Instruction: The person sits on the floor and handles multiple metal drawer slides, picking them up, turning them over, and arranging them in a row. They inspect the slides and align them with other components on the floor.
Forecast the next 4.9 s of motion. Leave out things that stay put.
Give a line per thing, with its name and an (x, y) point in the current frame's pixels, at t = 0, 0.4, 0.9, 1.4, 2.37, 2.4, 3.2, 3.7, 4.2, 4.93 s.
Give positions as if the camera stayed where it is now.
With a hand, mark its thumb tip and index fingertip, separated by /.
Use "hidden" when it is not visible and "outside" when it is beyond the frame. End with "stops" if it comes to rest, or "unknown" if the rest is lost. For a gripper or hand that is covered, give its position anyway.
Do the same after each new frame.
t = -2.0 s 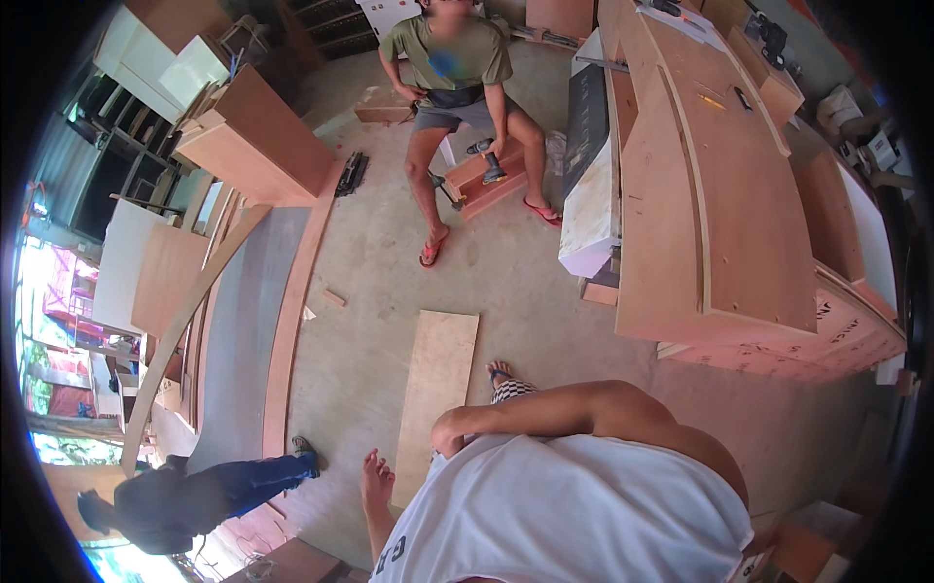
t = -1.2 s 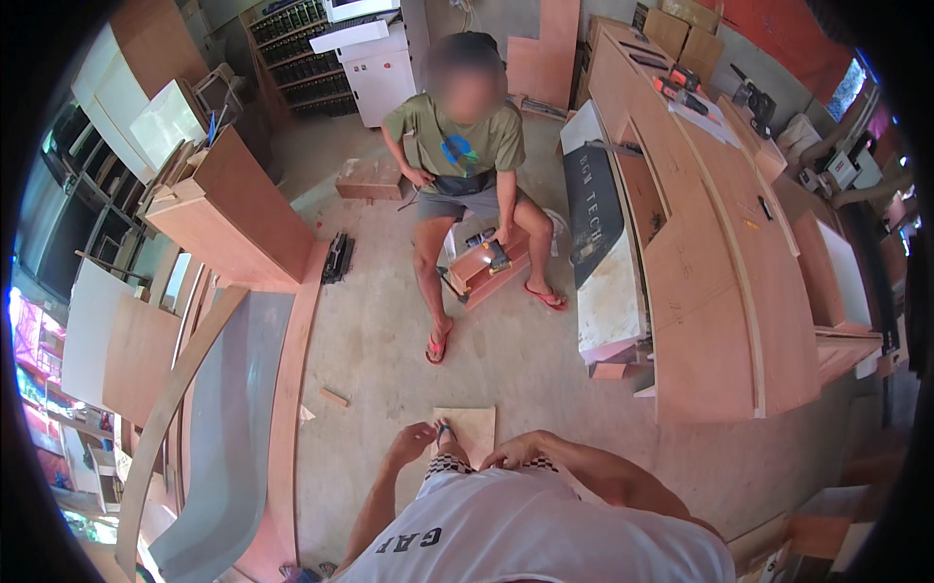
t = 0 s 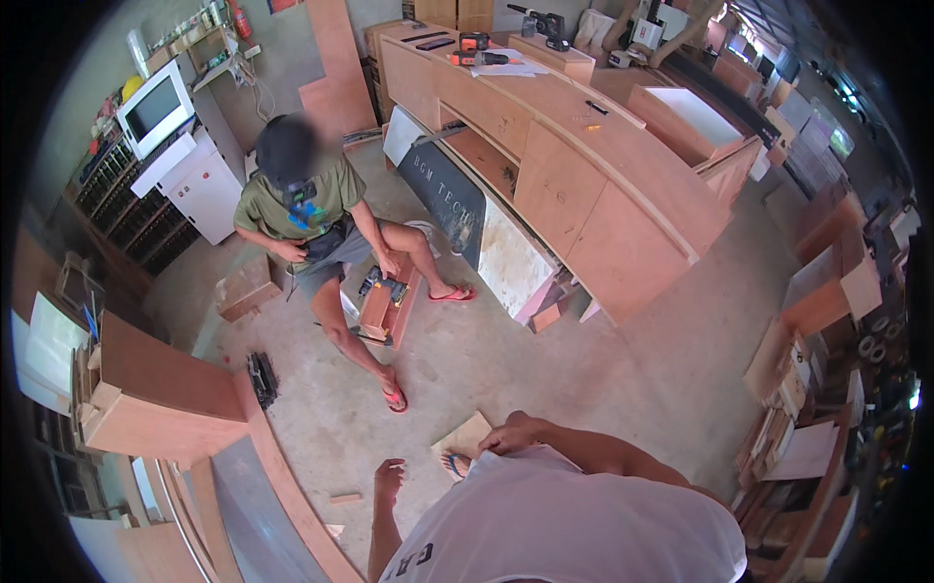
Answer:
thin metal drill bit: hidden hidden hidden hidden hidden hidden (580, 102) (580, 102) (619, 107) (577, 118)
left hand: (401, 472)/(402, 464) (476, 429)/(474, 433) (557, 390)/(553, 401) (558, 354)/(551, 367) (472, 331)/(471, 344) (463, 333)/(461, 345) (536, 263)/(533, 256) (442, 331)/(437, 332) (440, 373)/(439, 374) (452, 379)/(450, 377)
right hand: (491, 461)/(480, 464) (511, 438)/(497, 437) (607, 379)/(604, 382) (588, 368)/(581, 368) (543, 327)/(542, 331) (545, 331)/(543, 333) (594, 122)/(586, 116) (577, 121)/(574, 118) (615, 118)/(613, 123) (593, 130)/(589, 126)

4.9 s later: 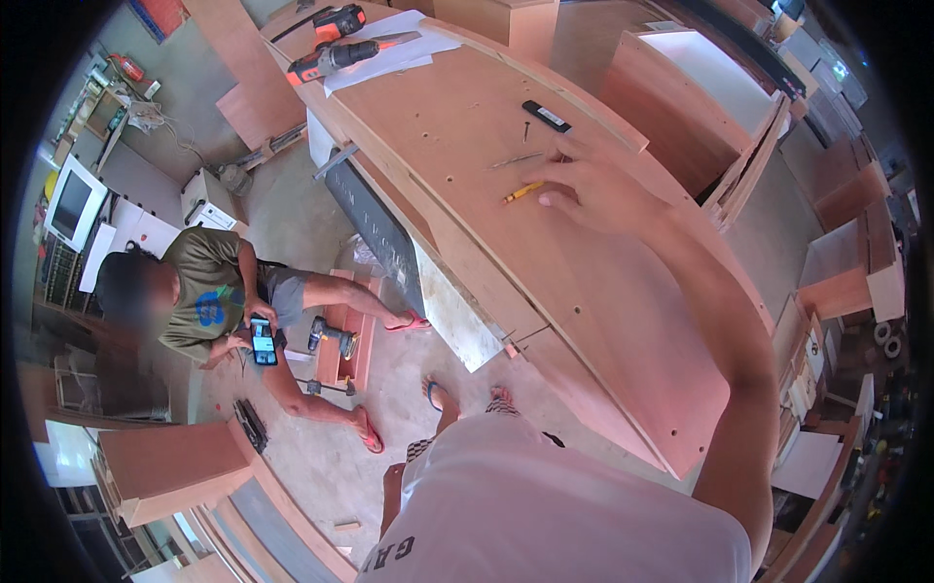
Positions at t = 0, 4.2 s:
short yellow pencil: (524, 191) (603, 193)
right hand: (549, 184)/(540, 174) (589, 196)/(588, 199)

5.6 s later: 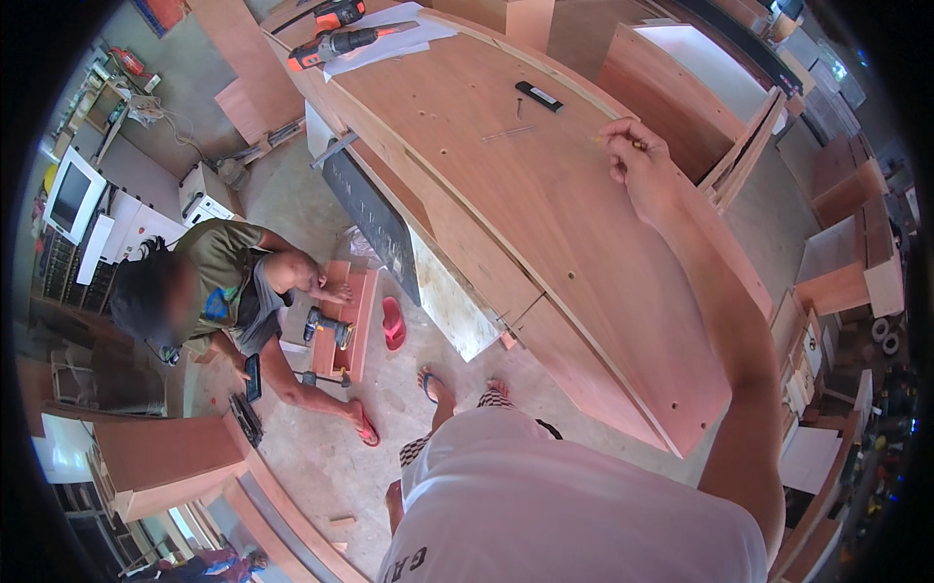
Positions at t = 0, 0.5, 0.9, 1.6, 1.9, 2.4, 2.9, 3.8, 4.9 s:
short yellow pencil: (616, 141) (589, 137) (617, 143) (374, 517) (350, 559) (375, 548) (398, 531) (300, 510) (572, 160)
right hand: (605, 141)/(600, 139) (584, 143)/(581, 144) (613, 155)/(605, 157) (382, 521)/(382, 512) (347, 563)/(348, 555) (379, 544)/(381, 541) (406, 519)/(414, 521) (301, 514)/(300, 510) (589, 165)/(586, 150)

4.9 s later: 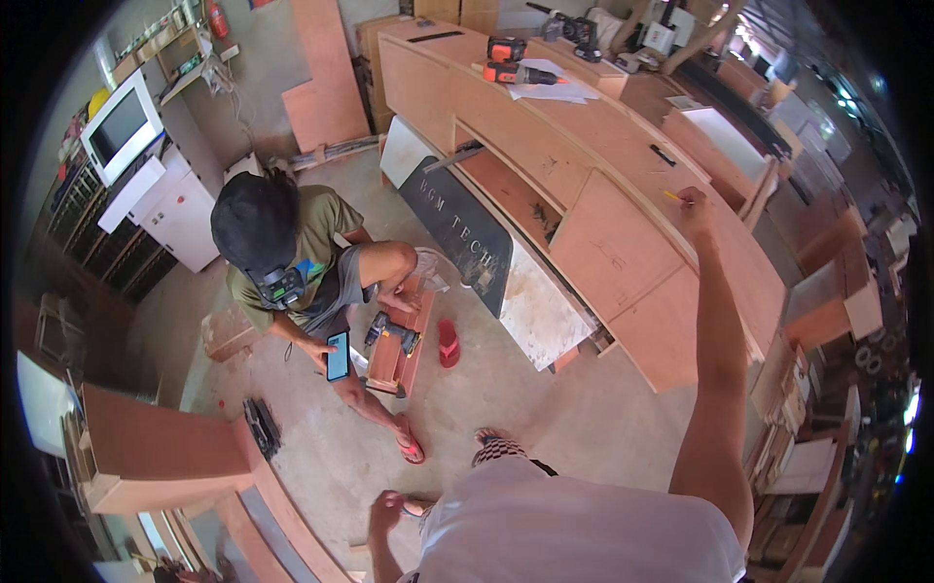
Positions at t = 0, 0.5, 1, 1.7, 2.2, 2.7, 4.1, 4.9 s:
short yellow pencil: (673, 197) (656, 177) hidden hidden hidden hidden hidden hidden
left hand: (403, 499)/(397, 496) (437, 496)/(432, 493) (447, 552)/(450, 555) (382, 580)/outside (307, 549)/(319, 552) (230, 530)/(242, 539) (261, 433)/(251, 439) (265, 429)/(264, 444)
right hand: (682, 200)/(682, 192) (662, 178)/(660, 171) (664, 175)/(668, 168) (385, 501)/(391, 491) (307, 478)/(315, 472) (249, 464)/(257, 466) (265, 429)/(275, 421) (266, 434)/(273, 431)

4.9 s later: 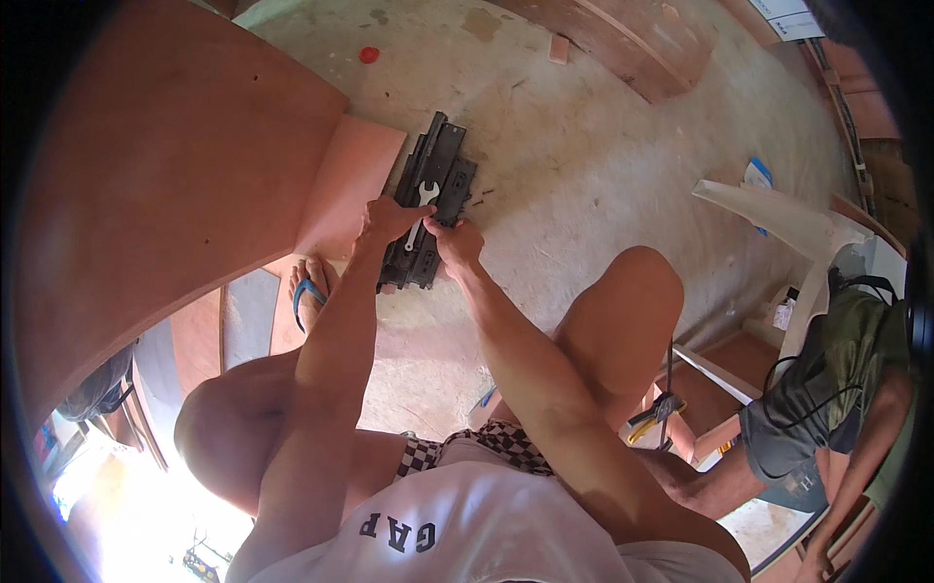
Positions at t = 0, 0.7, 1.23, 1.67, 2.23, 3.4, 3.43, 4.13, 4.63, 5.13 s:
bundle of black drawer slides: (428, 201) (432, 210) (429, 214) (424, 220) (376, 260) (366, 318) (366, 318) (364, 306) (369, 324) (366, 337)
left hand: (433, 210)/(392, 214) (426, 202)/(404, 203) (421, 207)/(402, 213) (418, 208)/(407, 210) (366, 227)/(363, 227) (383, 290)/(381, 300) (383, 288)/(382, 299) (401, 265)/(397, 286) (419, 263)/(418, 286) (419, 270)/(418, 290)
right hand: (426, 220)/(441, 222) (424, 221)/(429, 214) (426, 233)/(431, 225) (423, 229)/(422, 230) (379, 260)/(374, 265) (385, 291)/(370, 295) (385, 288)/(370, 291) (389, 267)/(363, 271) (391, 276)/(370, 281) (387, 286)/(379, 294)

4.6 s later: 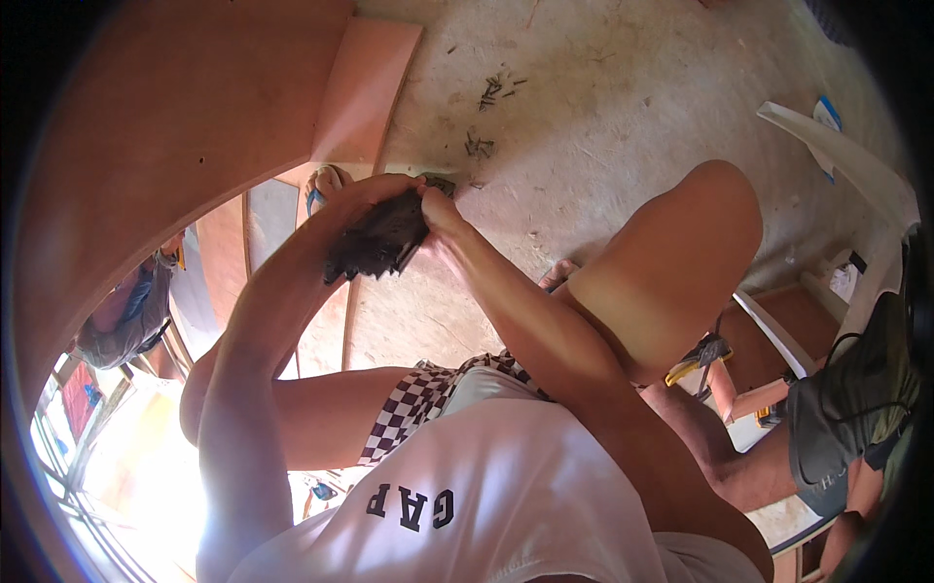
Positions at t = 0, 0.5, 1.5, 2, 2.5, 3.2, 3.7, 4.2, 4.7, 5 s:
bundle of black drawer slides: (385, 230) (381, 244) (404, 319) (347, 473) hidden hidden hidden hidden hidden hidden
left hand: (438, 162)/(438, 187) (437, 169)/(438, 192) (445, 255)/(442, 273) (375, 433)/(392, 355) unknown
right hand: (414, 181)/(391, 187) (408, 190)/(401, 200) (425, 261)/(426, 264) (338, 460)/(474, 391) unknown

